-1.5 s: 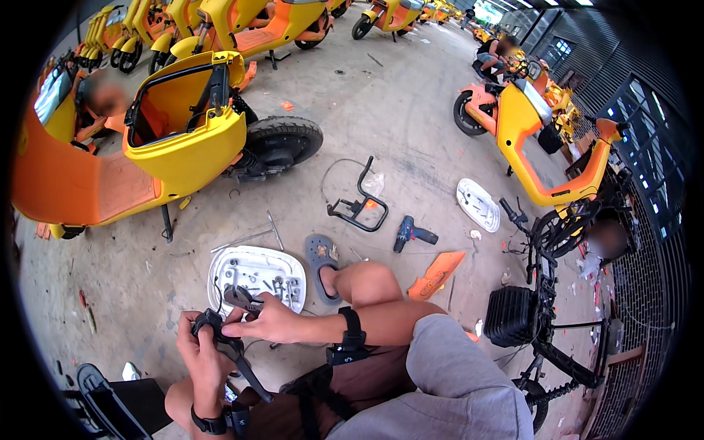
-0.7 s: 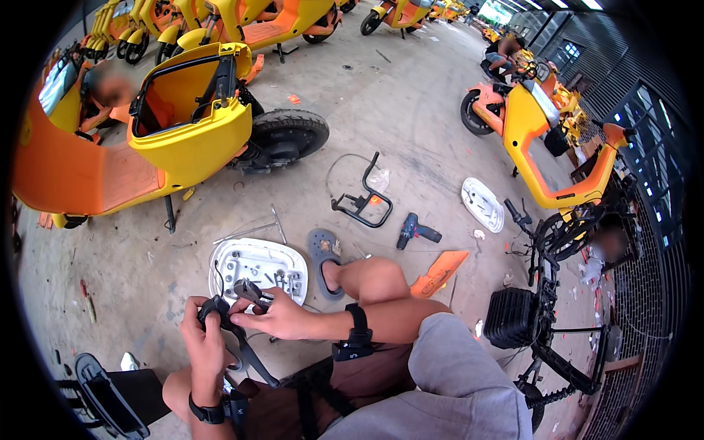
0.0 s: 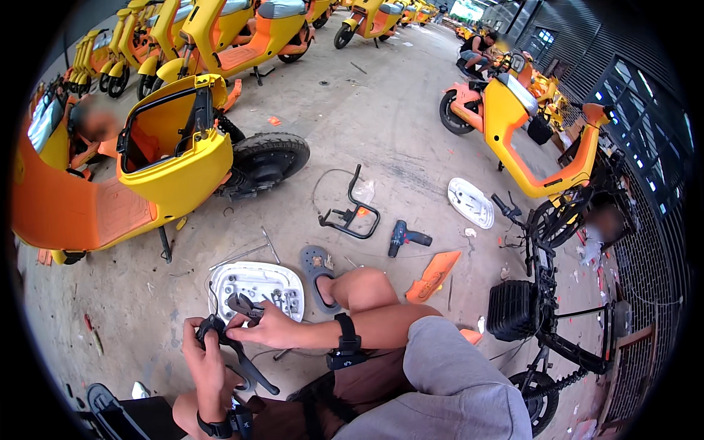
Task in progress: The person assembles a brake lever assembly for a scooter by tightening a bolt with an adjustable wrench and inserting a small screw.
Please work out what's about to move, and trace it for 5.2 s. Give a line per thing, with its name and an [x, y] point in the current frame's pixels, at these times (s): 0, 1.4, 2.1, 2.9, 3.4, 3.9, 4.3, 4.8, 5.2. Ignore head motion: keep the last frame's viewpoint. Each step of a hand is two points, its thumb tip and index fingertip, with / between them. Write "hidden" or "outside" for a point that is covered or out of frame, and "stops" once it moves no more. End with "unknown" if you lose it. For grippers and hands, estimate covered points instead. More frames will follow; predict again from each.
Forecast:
black brake lever assembly: [224, 339] [232, 319] [225, 318] [225, 318] [235, 311] [239, 313] [241, 313] [237, 318] [229, 318]
adjustable wrench: [252, 312] [265, 297] [258, 299] [259, 309] [267, 293] [272, 298] [276, 300] [269, 309] [257, 313]
left hand: [209, 332]/[209, 329] [226, 328]/[221, 328] [219, 318]/[211, 317] [216, 316]/[205, 305] [217, 326]/[212, 316] [226, 322]/[218, 319] [231, 323]/[223, 321] [229, 319]/[213, 311] [228, 317]/[214, 307]
right hand: [232, 336]/[233, 331] [238, 307]/[237, 312] [232, 310]/[232, 315] [229, 319]/[224, 312] [238, 299]/[235, 300] [242, 309]/[239, 305] [244, 313]/[244, 306] [243, 320]/[241, 311] [239, 320]/[237, 309]

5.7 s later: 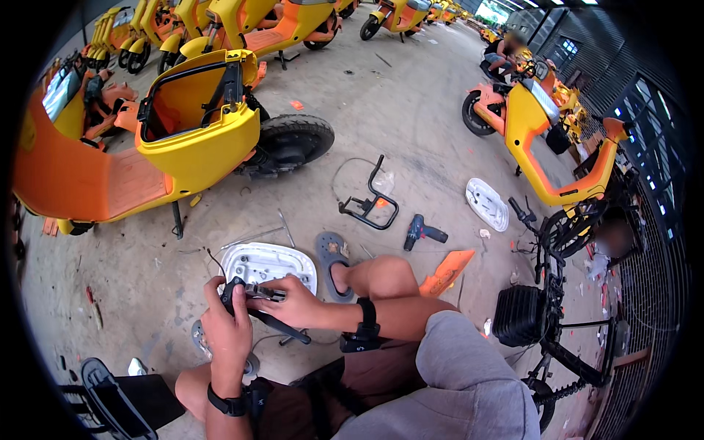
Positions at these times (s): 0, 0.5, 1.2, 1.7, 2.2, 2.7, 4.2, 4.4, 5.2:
black brake lever assembly: [248, 305] [252, 297] [247, 305] [234, 308] [233, 309] [235, 314] [239, 321] [248, 329] [239, 350]
adjustable wrench: [269, 295] [287, 287] [284, 290] [273, 285] [273, 295] [276, 295] [269, 305] [275, 311] [271, 296]
left hand: [238, 289]/[223, 280] [238, 289]/[230, 285] [230, 293]/[222, 288] [205, 298]/[201, 292] [217, 299]/[210, 296] [219, 306]/[216, 302] [226, 306]/[228, 308] [234, 314]/[236, 315] [217, 322]/[220, 322]
right hand: [252, 303]/[249, 292] [260, 302]/[256, 293] [253, 308]/[252, 296] [265, 304]/[263, 274] [265, 318]/[251, 278] [274, 324]/[255, 282] [281, 308]/[262, 296] [281, 308]/[270, 306] [261, 308]/[243, 303]

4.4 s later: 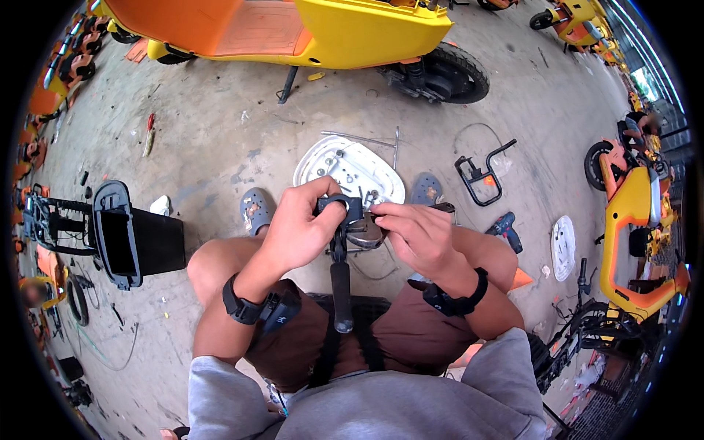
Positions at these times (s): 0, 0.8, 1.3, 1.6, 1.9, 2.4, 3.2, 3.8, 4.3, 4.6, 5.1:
black brake lever assembly: [340, 229] [317, 247] [310, 230] [303, 219] [304, 216] [304, 222] [293, 225] [294, 229] [296, 225] [306, 225] [317, 227]
adjustable wrench: [382, 225] [397, 209] [363, 225] [345, 214] [343, 212] [348, 219] [329, 216] [332, 221] [330, 215] [340, 218] [356, 221]
left hand: [334, 205]/[333, 207] [311, 204]/[314, 206] [293, 188]/[296, 192] [287, 183]/[285, 190] [291, 189]/[289, 188] [291, 193]/[288, 194] [281, 199]/[278, 200] [280, 199]/[277, 203] [291, 207]/[286, 205] [299, 207]/[295, 206] [311, 211]/[303, 205]
right hand: [387, 225]/[383, 218] [374, 215]/[369, 200] [347, 229]/[349, 188] [319, 222]/[323, 213] [317, 216]/[323, 206] [321, 222]/[321, 211] [307, 223]/[313, 213] [310, 229]/[312, 217] [309, 225]/[316, 216] [318, 225]/[322, 211] [327, 228]/[332, 217]

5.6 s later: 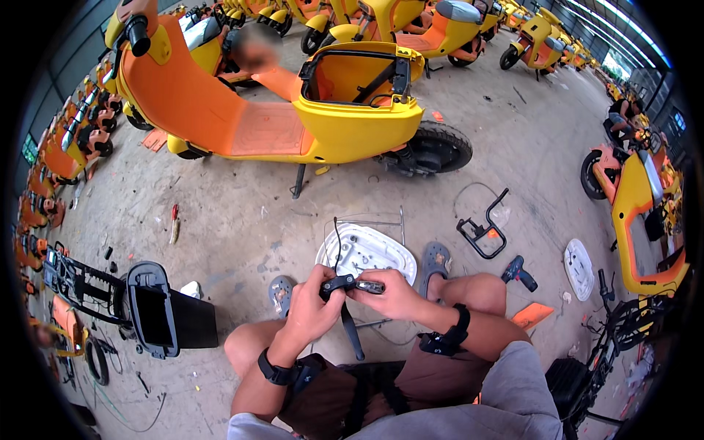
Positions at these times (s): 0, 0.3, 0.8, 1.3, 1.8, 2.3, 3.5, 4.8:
black brake lever assembly: [343, 297] [342, 296] [342, 294] [346, 279] [342, 269] [332, 268] [346, 282] [352, 270]
adjustable wrench: [371, 287] [372, 287] [375, 293] [392, 261] [389, 274] [387, 269] [387, 289] [392, 284]
left hand: [339, 289]/[332, 279] [337, 288]/[331, 279] [335, 285]/[329, 277] [333, 271]/[338, 255] [326, 257]/[324, 247] [321, 255]/[317, 249] [343, 269]/[336, 268] [345, 257]/[340, 259]
right hand: [352, 295]/[351, 285] [352, 295]/[352, 286] [355, 295]/[355, 286] [365, 266]/[369, 238] [378, 238]/[370, 234] [378, 266]/[371, 273] [378, 295]/[376, 273] [381, 291]/[377, 278]

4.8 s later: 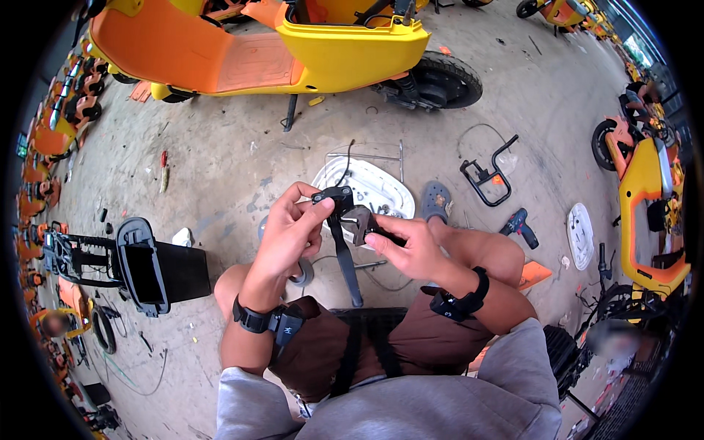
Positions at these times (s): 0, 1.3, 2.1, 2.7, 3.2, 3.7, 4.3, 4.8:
black brake lever assembly: [336, 216] [342, 220] [345, 224] [339, 230] [334, 225] [333, 226] [343, 223] [384, 199]
adjustable wrench: [383, 232] [383, 238] [379, 237] [378, 242] [370, 239] [390, 226] [386, 224] [423, 201]
left hand: [327, 200]/[322, 202] [317, 188]/[330, 192] [308, 197]/[326, 193] [295, 210]/[316, 205] [303, 211]/[311, 202] [289, 193]/[301, 200] [324, 207]/[321, 209] [339, 232]/[348, 186]
right hand: [369, 240]/[365, 224] [369, 253]/[364, 209] [359, 261]/[362, 193] [356, 267]/[359, 196] [350, 265]/[354, 193] [351, 243]/[353, 215] [354, 226]/[357, 217] [393, 188]/[388, 189]

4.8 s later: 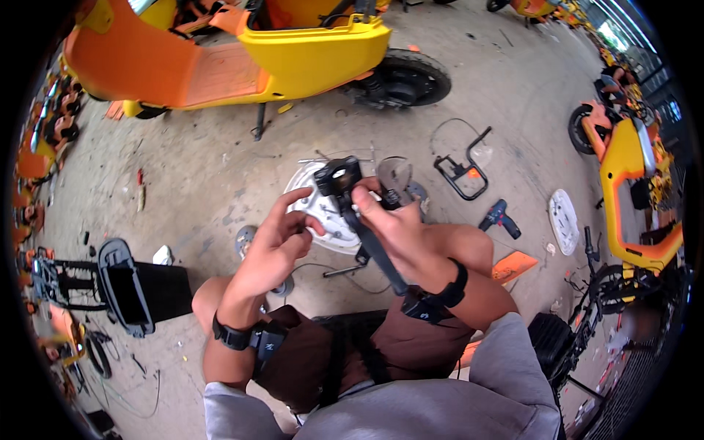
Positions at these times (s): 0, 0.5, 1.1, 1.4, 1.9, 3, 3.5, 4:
black brake lever assembly: [348, 202] [329, 207] [315, 205] [316, 203] [299, 211] [337, 189] [306, 196] [310, 171]
adjustable wrench: [388, 201] [364, 200] [345, 213] [344, 209] [339, 205] [377, 220] [355, 224] [356, 207]
small screw: hidden [303, 222] hidden hidden hidden [290, 213] [268, 219] hidden
left hand: [306, 240]/[311, 192] [292, 221]/[299, 215] [294, 212]/[298, 195] [305, 200]/[298, 182] [297, 208]/[283, 199] [281, 206]/[275, 171] [261, 204]/[259, 190] [240, 216]/[244, 204]
right hand: [355, 190]/[351, 191] [343, 188]/[335, 197] [334, 176]/[324, 197] [327, 186]/[316, 196] [319, 207]/[308, 219] [345, 219]/[334, 207] [324, 226]/[319, 214] [321, 199]/[320, 188]

